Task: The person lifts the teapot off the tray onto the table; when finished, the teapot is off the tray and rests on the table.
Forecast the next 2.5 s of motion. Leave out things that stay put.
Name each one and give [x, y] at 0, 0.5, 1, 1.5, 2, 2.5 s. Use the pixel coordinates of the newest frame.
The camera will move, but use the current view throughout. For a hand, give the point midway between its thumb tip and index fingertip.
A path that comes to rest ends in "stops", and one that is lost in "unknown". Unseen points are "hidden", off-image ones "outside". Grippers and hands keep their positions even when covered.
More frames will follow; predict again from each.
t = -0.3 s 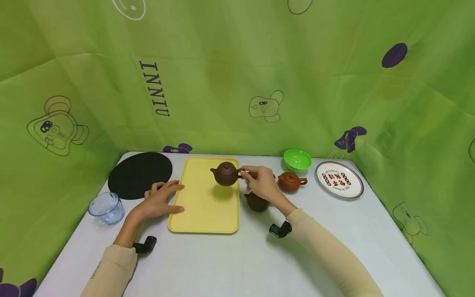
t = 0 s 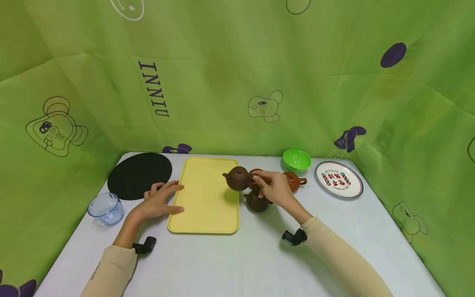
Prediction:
dark brown clay teapot: [239, 179] [262, 181] [284, 184] [293, 199] [293, 203] [292, 203]
right hand: [253, 176] [276, 179] [299, 183] [308, 197] [308, 202] [307, 202]

